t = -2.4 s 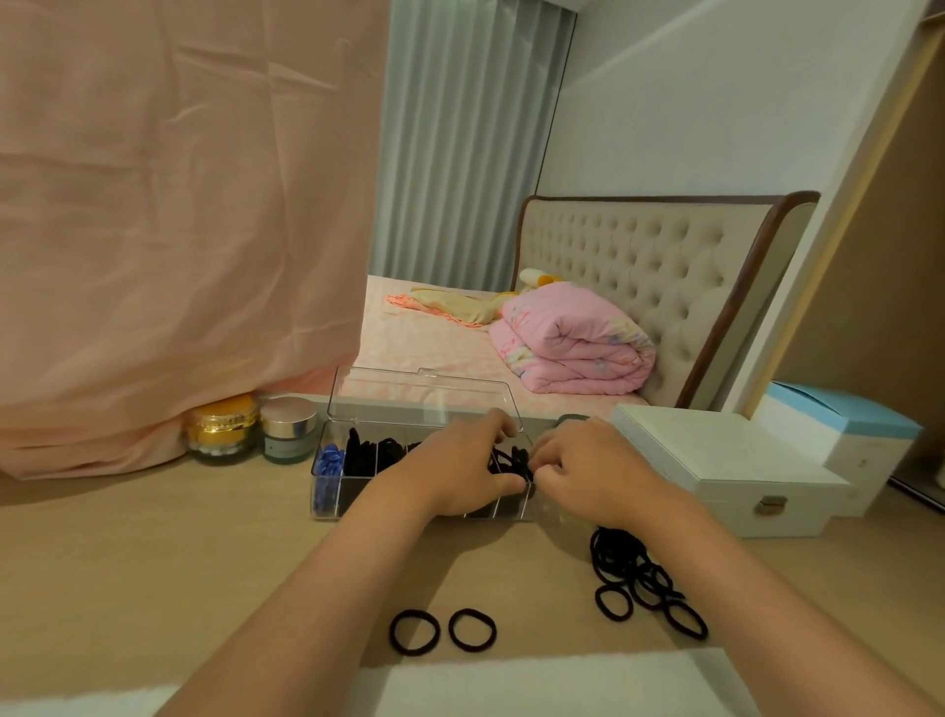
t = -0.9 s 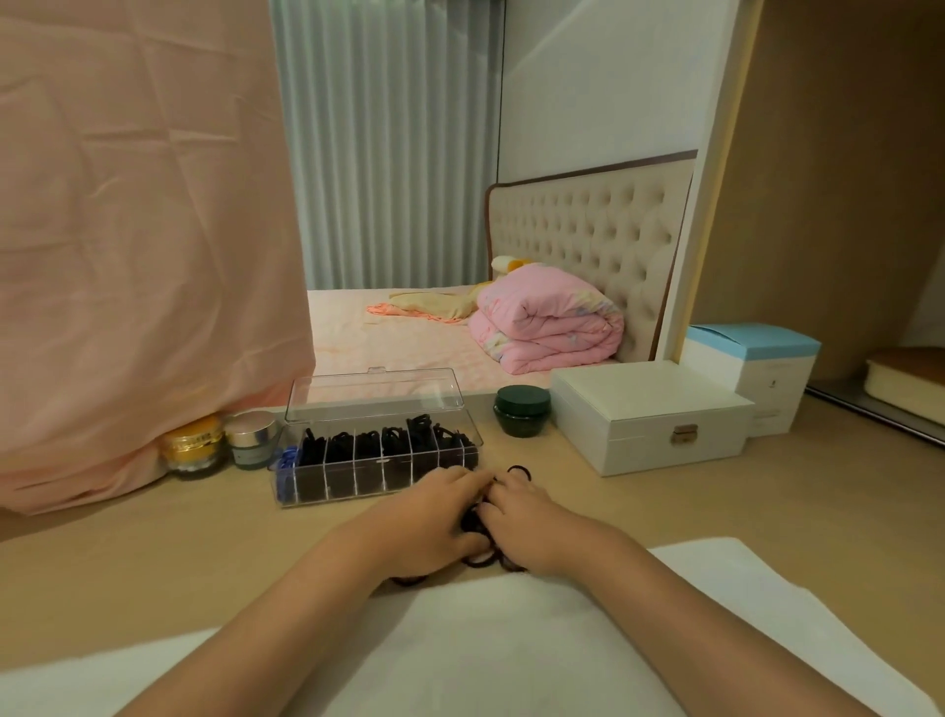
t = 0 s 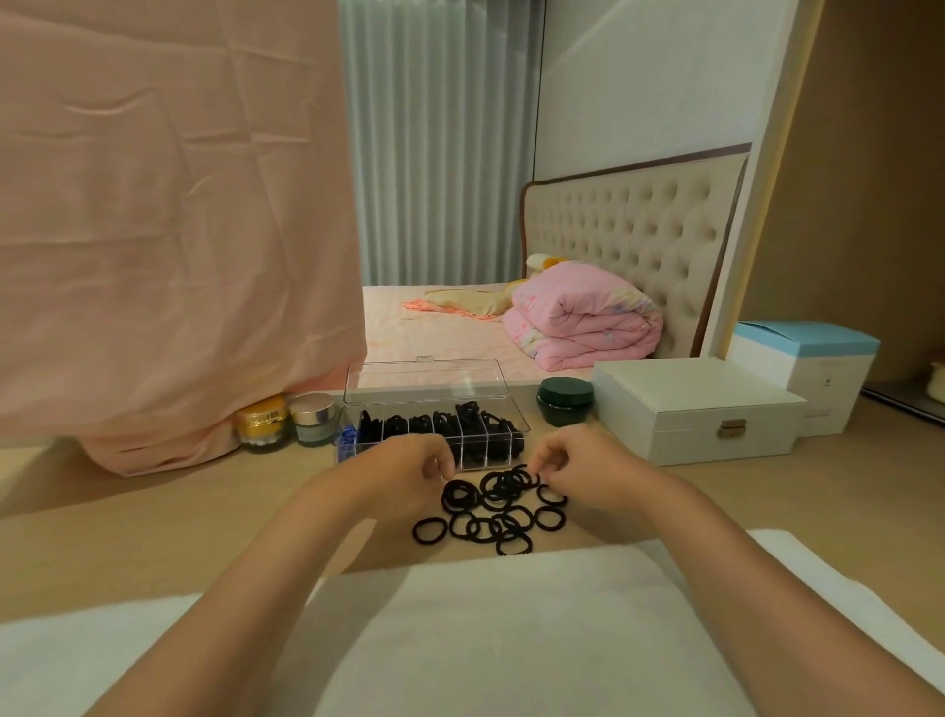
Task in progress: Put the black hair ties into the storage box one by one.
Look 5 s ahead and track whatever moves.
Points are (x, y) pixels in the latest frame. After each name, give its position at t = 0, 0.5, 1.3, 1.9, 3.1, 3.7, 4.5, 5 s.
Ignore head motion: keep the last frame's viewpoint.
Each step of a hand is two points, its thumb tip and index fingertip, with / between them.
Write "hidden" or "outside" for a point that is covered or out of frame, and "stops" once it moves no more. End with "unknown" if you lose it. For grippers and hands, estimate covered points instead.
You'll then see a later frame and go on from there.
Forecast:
bunch of black hair ties: (467, 506) (467, 506) (460, 495) (459, 508) (473, 523) (467, 484) (458, 473) (444, 473)
left hand: (427, 480)/(451, 482) (432, 501)/(443, 509) (458, 476)/(469, 466) (454, 500)/(470, 485) (478, 524)/(491, 512) (473, 491)/(474, 486) (452, 492)/(464, 467) (447, 469)/(456, 463)
right hand: (556, 478)/(527, 479) (547, 471)/(539, 462) (550, 465)/(528, 475) (556, 491)/(546, 492) (553, 538)/(549, 529) (485, 477)/(469, 472) (471, 456)/(453, 447) (484, 444)/(481, 454)

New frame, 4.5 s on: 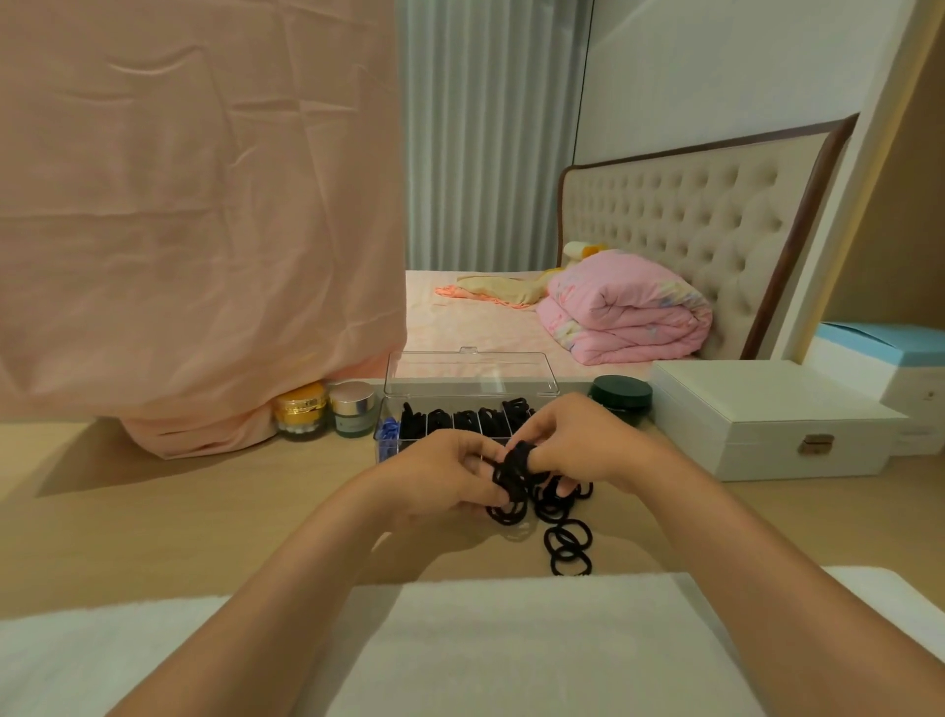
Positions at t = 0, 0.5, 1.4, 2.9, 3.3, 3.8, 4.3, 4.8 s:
bunch of black hair ties: (512, 480) (499, 480) (518, 455) (548, 415) (550, 418) (548, 422) stops
left hand: (503, 500)/(516, 472) (498, 473)/(507, 467) (509, 455)/(520, 441) (558, 426)/(558, 391) (562, 429)/(561, 395) (563, 444)/(563, 404) (552, 434)/(542, 385) (536, 401)/(528, 372)
right hand: (523, 460)/(504, 449) (541, 449)/(537, 460) (516, 460)/(502, 454) (566, 410)/(572, 427) (584, 420)/(556, 424) (581, 416)/(588, 437) (565, 411)/(545, 420) (542, 412)/(542, 442)

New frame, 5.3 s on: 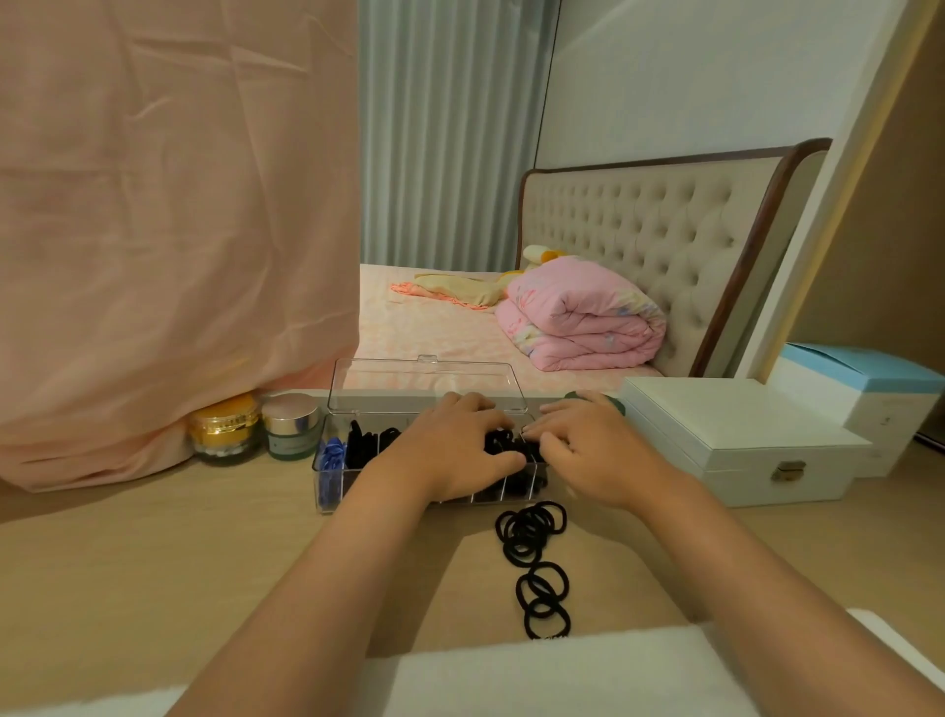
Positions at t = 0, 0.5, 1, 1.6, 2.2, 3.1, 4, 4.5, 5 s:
bunch of black hair ties: (515, 449) (561, 468) stops
bunch of black hair ties: (527, 529) (527, 529) (519, 532) (519, 528) (515, 551) (521, 532) (502, 521) (501, 519) (476, 440)
left hand: (524, 451)/(517, 415) (527, 449)/(548, 448) (509, 549)/(523, 526) (507, 512)/(528, 520) (495, 559)/(513, 547) (489, 491)/(495, 497) (495, 514)/(492, 526) (492, 523)/(508, 510) (473, 430)/(472, 408)
right hand: (543, 433)/(515, 438) (579, 441)/(550, 453) (560, 534)/(553, 541) (546, 506)/(523, 510) (548, 513)/(510, 507) (539, 538)/(516, 540) (498, 512)/(493, 515) (495, 518)/(496, 502) (477, 439)/(479, 433)

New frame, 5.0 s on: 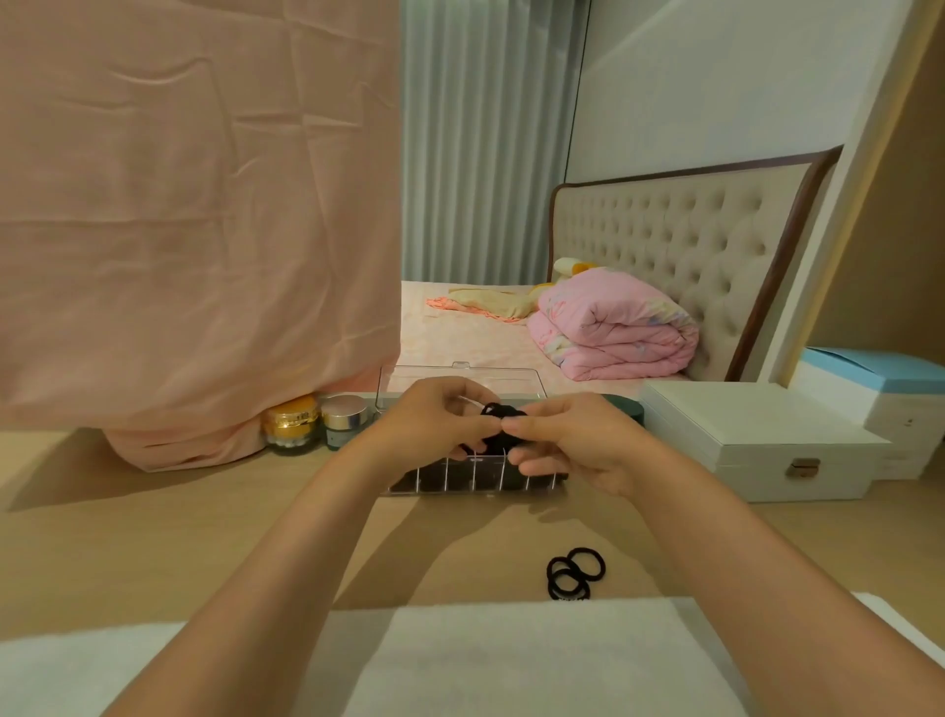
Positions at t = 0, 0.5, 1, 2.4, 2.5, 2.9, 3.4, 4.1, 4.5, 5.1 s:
bunch of black hair ties: (501, 427) (467, 429) (474, 432) (507, 441) (507, 441) (507, 441) (507, 441) hidden hidden hidden
small bunch of black hair ties: (574, 574) (574, 574) (574, 574) (574, 574) (574, 574) (576, 577) (549, 532) (538, 482) (542, 417) (557, 436)
left hand: (499, 421)/(498, 403) (460, 428)/(472, 402) (464, 425)/(487, 409) (499, 432)/(513, 425) (531, 462)/(536, 467) (567, 575)/(569, 563) (531, 526)/(533, 529) (537, 472)/(548, 462) (497, 382)/(511, 375) (540, 436)/(542, 418)
right hand: (503, 429)/(505, 425) (487, 420)/(477, 421) (504, 417)/(476, 412) (550, 437)/(525, 448) (564, 495)/(542, 501) (580, 553)/(576, 554) (567, 512)/(560, 510) (543, 474)/(546, 467) (542, 412)/(549, 405) (570, 405)/(542, 404)

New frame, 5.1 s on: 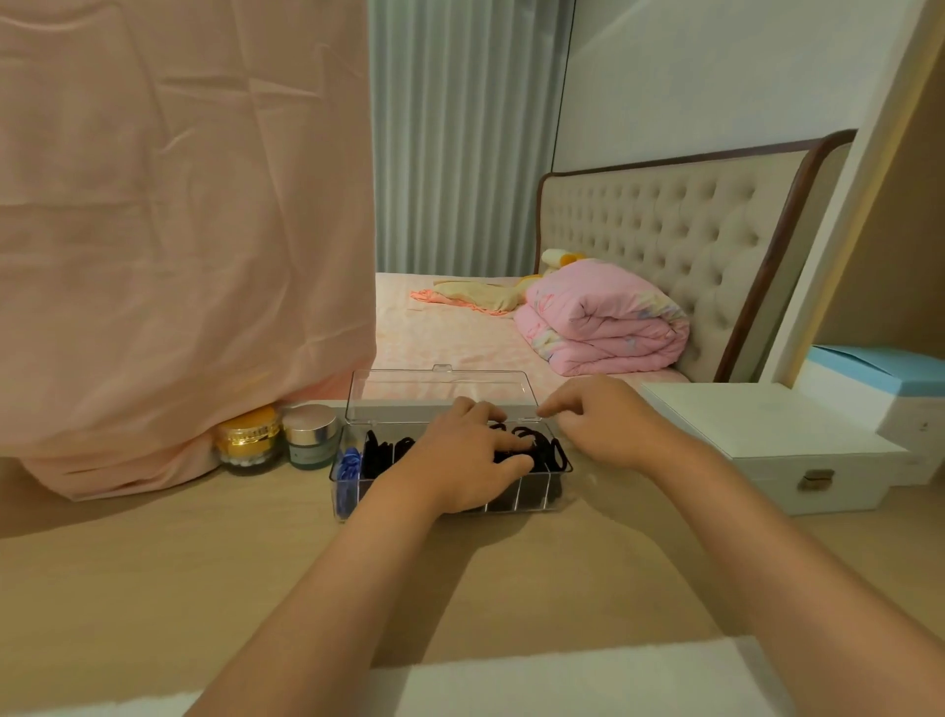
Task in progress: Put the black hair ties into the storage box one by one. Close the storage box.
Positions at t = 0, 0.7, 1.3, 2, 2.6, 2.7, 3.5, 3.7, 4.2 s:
clear plastic storage box: (449, 469) (449, 469) (449, 469) (449, 469) (453, 467) (454, 465) (453, 469) (452, 467) (446, 440)
small bunch of black hair ties: (549, 451) (522, 454) (535, 452) (543, 454) (543, 454) (543, 454) hidden hidden hidden
left hand: (530, 451)/(532, 429) (508, 448)/(525, 414) (520, 440)/(533, 419) (438, 383)/(447, 357) (360, 349)/(343, 323) (359, 342)/(342, 313) (382, 478)/(389, 416) (380, 473)/(387, 414) (384, 447)/(390, 402)
right hand: (564, 416)/(532, 414) (524, 449)/(546, 477) (565, 466)/(555, 481) (570, 394)/(540, 387) (537, 370)/(543, 354) (543, 352)/(549, 335) (530, 471)/(518, 417) (532, 467)/(519, 417) (507, 448)/(498, 399)

